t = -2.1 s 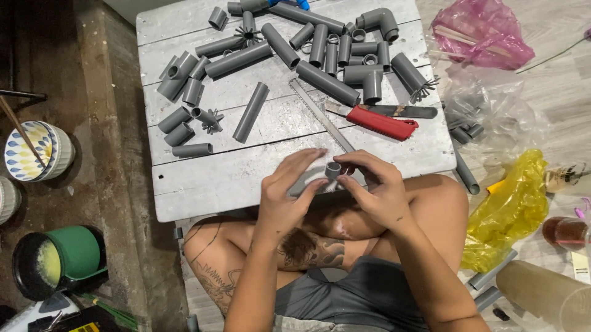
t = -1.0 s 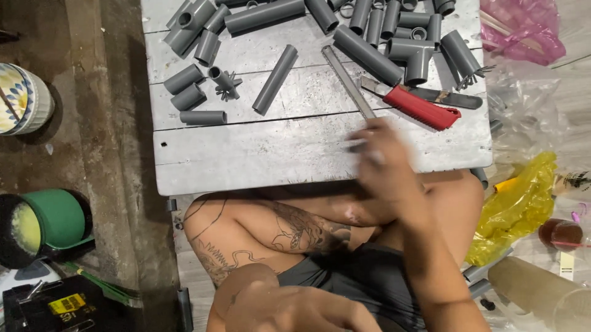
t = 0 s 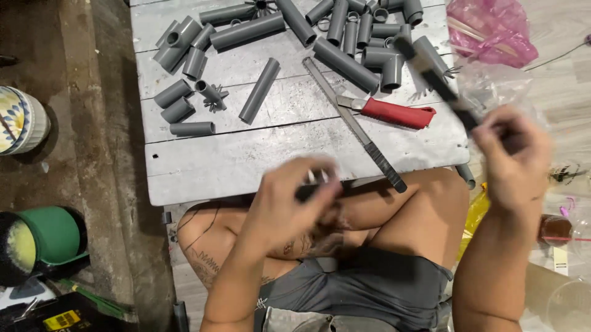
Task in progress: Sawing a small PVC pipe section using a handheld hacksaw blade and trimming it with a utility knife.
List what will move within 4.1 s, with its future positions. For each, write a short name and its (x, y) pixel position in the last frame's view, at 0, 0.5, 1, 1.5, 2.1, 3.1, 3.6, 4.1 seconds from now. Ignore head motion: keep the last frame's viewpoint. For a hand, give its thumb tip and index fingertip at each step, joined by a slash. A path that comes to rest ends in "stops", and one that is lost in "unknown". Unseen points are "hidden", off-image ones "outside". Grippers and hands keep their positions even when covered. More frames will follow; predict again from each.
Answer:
small gray PVC ring: (417, 128) (377, 153) (340, 147) (376, 153) (406, 153) (364, 157) (330, 135) (303, 127)
dark flat sanding file with worn tan patches: (438, 83) (307, 158) (315, 159) (315, 159) (315, 159) (315, 159) (313, 154) (314, 150)
left hand: (336, 187)/(336, 169) (313, 149)/(297, 129) (253, 191)/(256, 179) (211, 271)/(201, 266) (213, 264)/(188, 258) (185, 247)/(173, 223) (331, 186)/(326, 164) (323, 181)/(318, 159)
right hand: (477, 127)/(482, 129) (385, 156)/(372, 147) (342, 151)/(343, 143) (379, 153)/(382, 145) (407, 155)/(410, 145) (367, 166)/(366, 143) (332, 137)/(326, 126) (310, 129)/(302, 124)

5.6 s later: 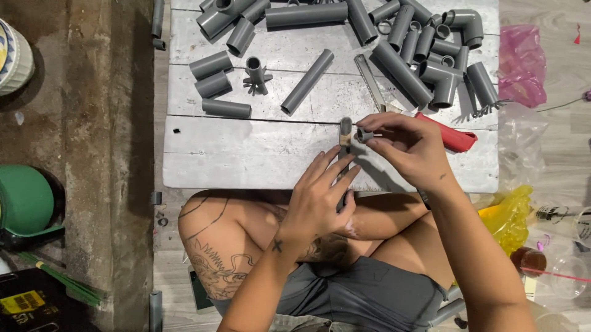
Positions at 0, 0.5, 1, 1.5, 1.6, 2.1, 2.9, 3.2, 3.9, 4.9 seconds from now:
small gray PVC ring: (364, 135) (346, 124) (345, 125) (349, 121) (344, 140) (377, 160) (347, 154) (344, 149) (370, 160) (334, 141)
dark flat sanding file with worn tan patches: (344, 157) (346, 155) (345, 155) (345, 156) (345, 156) (337, 157) (349, 146) (346, 147) (323, 158) (332, 159)
left hand: (351, 191)/(358, 168) (354, 191)/(357, 168) (353, 190)/(358, 168) (352, 190)/(358, 168) (351, 190)/(357, 168) (334, 183)/(328, 159) (332, 169)/(328, 158) (329, 171)/(325, 159) (302, 157)/(308, 142) (333, 183)/(333, 165)
right hand: (367, 141)/(369, 131) (350, 131)/(346, 127) (348, 130)/(341, 124) (355, 120)/(349, 116) (350, 143)/(344, 138) (371, 167)/(381, 165) (346, 153)/(343, 150) (345, 146)/(343, 142) (377, 159)/(378, 153) (337, 139)/(331, 138)

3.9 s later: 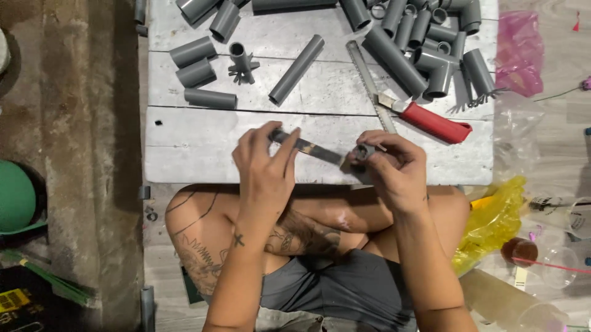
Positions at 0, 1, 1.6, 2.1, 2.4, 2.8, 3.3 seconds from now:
small gray PVC ring: (362, 152) (325, 132) (333, 113) (338, 117) (341, 120) (346, 123) (331, 116)
left hand: (292, 150)/(297, 134) (324, 176)/(323, 158) stops
right hand: (369, 151)/(370, 145) (327, 131)/(320, 129) (336, 114)/(329, 111) (332, 118)/(327, 114) (330, 126)/(324, 121) (348, 126)/(349, 110) (335, 122)/(329, 118)

